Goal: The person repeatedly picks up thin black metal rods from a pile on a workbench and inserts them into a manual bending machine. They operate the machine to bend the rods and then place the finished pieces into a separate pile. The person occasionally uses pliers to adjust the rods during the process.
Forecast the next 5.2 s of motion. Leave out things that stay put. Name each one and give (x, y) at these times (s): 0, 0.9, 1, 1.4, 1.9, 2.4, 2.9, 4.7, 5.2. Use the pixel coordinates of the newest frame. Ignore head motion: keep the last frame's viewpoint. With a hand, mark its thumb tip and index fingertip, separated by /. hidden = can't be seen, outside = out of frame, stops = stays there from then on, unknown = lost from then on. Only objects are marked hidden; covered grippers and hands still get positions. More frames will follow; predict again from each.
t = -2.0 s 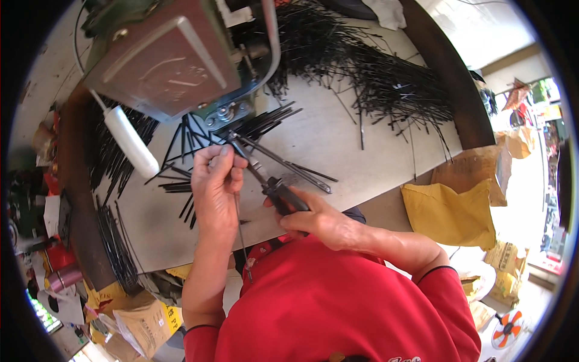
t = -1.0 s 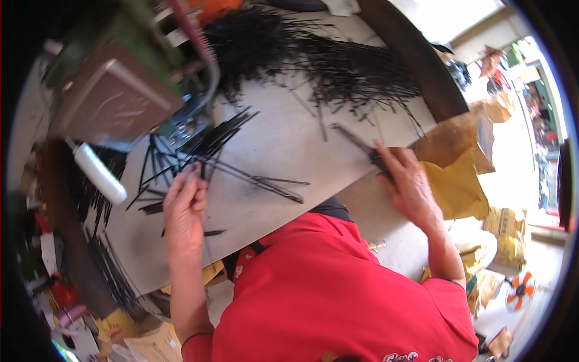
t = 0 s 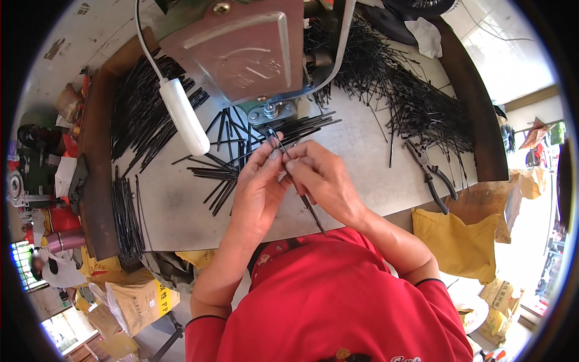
hinged black metal rib assembly: (298, 183) (280, 170) (280, 170) (286, 167) (287, 166) (282, 166) (284, 162) stops
thin black metal rod: (283, 192) (312, 168) (312, 168) (307, 169) (305, 168) (303, 169) (304, 167) (314, 159) (315, 159)
left hand: (275, 156)/(281, 141) (273, 132)/(265, 133) (273, 131)/(265, 132) (274, 123)/(263, 126) stops
right hand: (291, 169)/(292, 156) (293, 131)/(282, 129) (292, 132)/(281, 129) (290, 131)/(280, 126) (290, 130)/(280, 125) (288, 129)/(279, 125) (289, 131)/(279, 127) (296, 125)/(282, 122) (296, 125)/(282, 123)

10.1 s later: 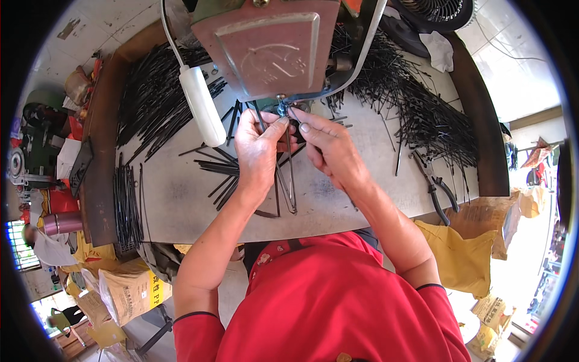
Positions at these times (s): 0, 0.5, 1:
hinged black metal rib assembly: (286, 163) (305, 159) (304, 158)

